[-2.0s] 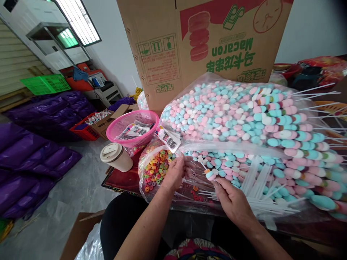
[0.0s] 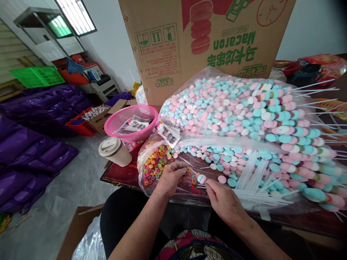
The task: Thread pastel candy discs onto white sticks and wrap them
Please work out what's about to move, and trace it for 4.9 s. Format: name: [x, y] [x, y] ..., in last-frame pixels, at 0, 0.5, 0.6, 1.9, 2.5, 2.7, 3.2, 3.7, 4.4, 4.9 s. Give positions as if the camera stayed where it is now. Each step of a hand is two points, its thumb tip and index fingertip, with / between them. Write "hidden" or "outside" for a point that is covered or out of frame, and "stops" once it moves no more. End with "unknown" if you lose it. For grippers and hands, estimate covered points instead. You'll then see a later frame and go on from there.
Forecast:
white stick with pastel candies: [201, 178] [199, 178] [200, 176] [204, 180] [204, 180] [204, 179] [218, 175] [215, 173] [216, 162] [212, 173]
orange candy ring: [188, 170] [187, 170] [188, 169] [194, 169] [192, 167] [199, 175] [214, 172] [211, 170] [214, 157] [208, 167]
pink candy disc: hidden hidden hidden hidden hidden hidden hidden hidden [208, 172] [197, 170]
left hand: [189, 169]/[187, 166] [186, 169]/[185, 166] [186, 169]/[185, 165] [195, 169]/[193, 168] [193, 166]/[192, 167] [199, 172]/[197, 172] [201, 171]/[201, 174] [203, 158]/[203, 157] [210, 171]/[215, 171] [204, 172]/[202, 170]
right hand: [208, 184]/[207, 192] [206, 184]/[203, 189] [207, 183]/[204, 189] [210, 186]/[210, 195] [211, 185]/[211, 194] [210, 184]/[210, 193] [223, 178]/[223, 181] [224, 177]/[223, 181] [211, 170]/[211, 177] [212, 177]/[214, 188]

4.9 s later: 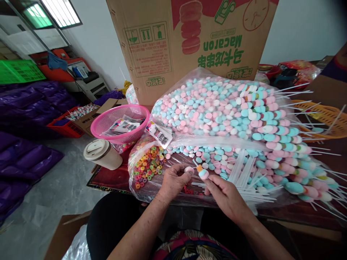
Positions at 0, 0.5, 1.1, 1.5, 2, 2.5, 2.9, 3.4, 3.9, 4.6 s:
white stick with pastel candies: [203, 173] [199, 166] [196, 179] [194, 179] [185, 176] [192, 181] [193, 178] [189, 183] [188, 186] [196, 183]
orange candy ring: [199, 168] [195, 162] [191, 176] [190, 176] [182, 173] [187, 174] [191, 176] [187, 181] [186, 184] [194, 181]
pink candy disc: [189, 170] [190, 173] [185, 170] [187, 174] [180, 169] [187, 176] [188, 172] [183, 178] [182, 180] [190, 178]
left hand: [196, 172]/[194, 170] [195, 176]/[193, 172] [185, 176]/[187, 169] [185, 179]/[189, 171] [183, 164]/[185, 163] [188, 172]/[188, 171] [160, 173]/[161, 172] [169, 173]/[168, 171] [175, 177]/[174, 173] [173, 183]/[176, 183]
right hand: [203, 177]/[205, 188] [201, 175]/[200, 182] [205, 188]/[202, 193] [202, 188]/[197, 188] [194, 184]/[192, 193] [197, 185]/[194, 189] [199, 184]/[200, 191] [194, 189]/[197, 199] [195, 193]/[194, 201] [202, 190]/[206, 200]

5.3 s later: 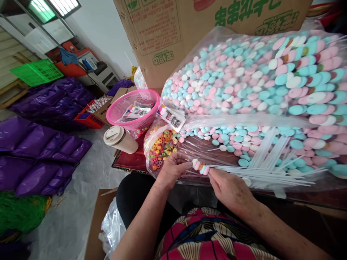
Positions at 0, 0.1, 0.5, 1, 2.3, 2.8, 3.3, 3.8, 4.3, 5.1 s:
white stick with pastel candies: [202, 168] [201, 167] [213, 158] [202, 169] [202, 168] [198, 166] [240, 152] [226, 155] [221, 144] [221, 166]
orange candy ring: [200, 167] [200, 166] [212, 156] [200, 168] [199, 166] hidden hidden hidden hidden hidden
pink candy disc: [196, 164] [196, 162] [208, 152] [196, 165] [196, 163] [195, 162] [235, 149] [220, 152] [218, 138] [215, 162]
blue candy disc: hidden hidden hidden hidden hidden hidden hidden [200, 143] [214, 156] [201, 155]
left hand: [191, 162]/[188, 158] [183, 158]/[182, 153] [175, 165]/[177, 166] [188, 161]/[185, 158] [189, 162]/[188, 159] [193, 150]/[196, 156] [217, 138]/[217, 139] [204, 141]/[201, 140] [215, 156]/[216, 151] [201, 159]/[201, 153]
right hand: [211, 174]/[212, 182] [209, 173]/[212, 185] [218, 168]/[219, 177] [210, 176]/[211, 184] [211, 176]/[210, 184] [206, 174]/[204, 183] [246, 158]/[245, 163] [238, 162]/[234, 160] [216, 154]/[217, 156] [234, 175]/[234, 183]

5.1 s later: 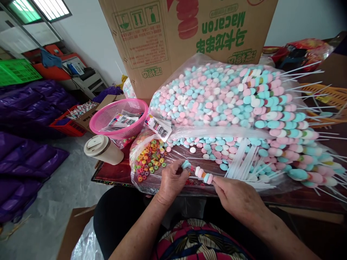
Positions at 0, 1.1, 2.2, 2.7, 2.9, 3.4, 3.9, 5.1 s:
white stick with pastel candies: [204, 176] [190, 168] hidden [314, 172] [307, 171] [314, 170] [232, 167] hidden
pink candy disc: [200, 172] [182, 165] hidden [296, 169] [288, 169] [295, 168] [228, 165] hidden
blue candy disc: [186, 165] [183, 161] hidden [309, 159] [301, 158] [258, 160] [223, 162] hidden
bunch of white sticks: [252, 186] [252, 186] [252, 186] [249, 183] [245, 180] [227, 154] [199, 153] [193, 153]
left hand: [187, 169]/[187, 163] [181, 156]/[180, 157] [220, 168]/[219, 156] [227, 182]/[221, 174] [224, 180]/[220, 175] [215, 159]/[216, 157] [190, 161]/[191, 153] [160, 170]/[163, 168]
right hand: [216, 183]/[217, 192] [195, 185]/[189, 178] unknown

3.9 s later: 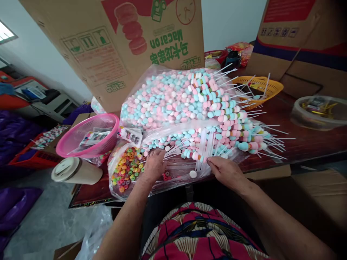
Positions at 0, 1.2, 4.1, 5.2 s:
stack of printed wrappers: [131, 136] [130, 142] [303, 94] [162, 164]
left hand: [164, 160]/[165, 153] [136, 177]/[140, 174] [168, 151]/[167, 150] [158, 167]/[160, 163]
right hand: [210, 162]/[208, 165] [127, 140]/[128, 136] [291, 94]/[290, 100] [169, 164]/[165, 160]

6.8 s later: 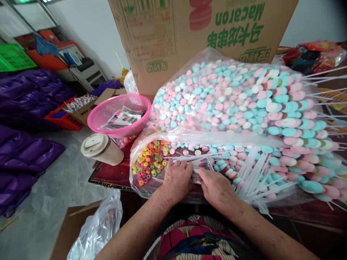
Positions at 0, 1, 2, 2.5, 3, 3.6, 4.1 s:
stack of printed wrappers: [195, 172] [161, 113] [175, 111] [175, 111] [175, 111] hidden hidden
single printed wrapper: hidden [219, 156] [182, 159] [176, 157] [176, 157] hidden hidden
left hand: [191, 183]/[192, 166] [166, 132]/[153, 109] [190, 168]/[194, 162] unknown
right hand: [206, 179]/[199, 178] [244, 166]/[242, 164] outside unknown

